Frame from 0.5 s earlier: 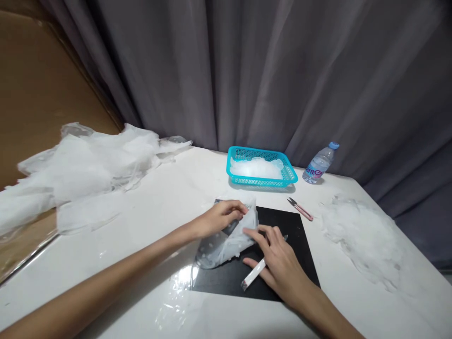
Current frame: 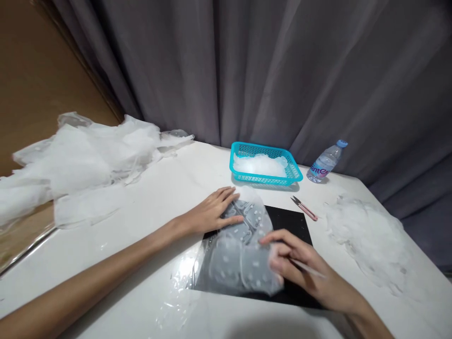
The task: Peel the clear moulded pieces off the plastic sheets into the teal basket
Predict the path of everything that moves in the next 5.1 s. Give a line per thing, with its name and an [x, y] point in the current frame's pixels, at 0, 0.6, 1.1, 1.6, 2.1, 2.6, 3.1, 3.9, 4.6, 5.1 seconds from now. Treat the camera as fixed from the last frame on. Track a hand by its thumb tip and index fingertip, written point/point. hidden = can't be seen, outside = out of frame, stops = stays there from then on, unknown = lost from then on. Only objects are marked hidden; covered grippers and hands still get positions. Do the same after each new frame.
translucent plastic sheet with moulded shapes: [242, 247] [255, 248] stops
flat white hand tool: [305, 267] [331, 269] [301, 226] [295, 226] [296, 229] [293, 232] [294, 232] [296, 231] [298, 222] [303, 221]
clear moulded piece: hidden [265, 241] [265, 241] [265, 241] [265, 241] [265, 241] [265, 241] [265, 241] [265, 241] [262, 219]
left hand: [244, 219]/[242, 196] [265, 239]/[264, 212] [266, 236]/[267, 210] [264, 237]/[264, 218] [266, 238]/[263, 216] [267, 236]/[262, 214] [267, 237]/[262, 215] [267, 238]/[262, 214] [268, 237]/[256, 195] [260, 200]/[261, 223]
right hand: [272, 261]/[261, 246] [301, 267]/[282, 279] [275, 222]/[275, 231] [272, 226]/[271, 227] [273, 228]/[272, 228] [270, 228]/[267, 230] [270, 228]/[268, 229] [273, 228]/[271, 230] [277, 201]/[272, 205] [275, 217]/[265, 216]

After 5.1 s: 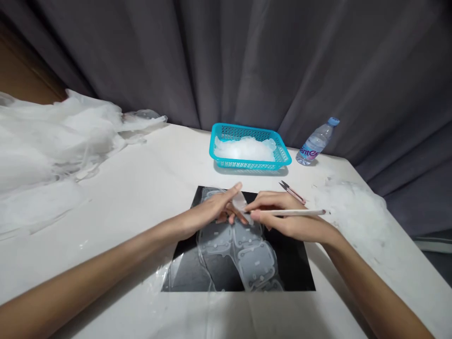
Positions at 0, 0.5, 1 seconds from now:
flat white hand tool: [288, 213] [265, 212] [261, 198]
left hand: [241, 192]/[244, 216] [249, 207]/[250, 209] [243, 211]/[240, 218]
right hand: [257, 211]/[246, 210] [247, 199]/[246, 209] [256, 183]/[257, 187]

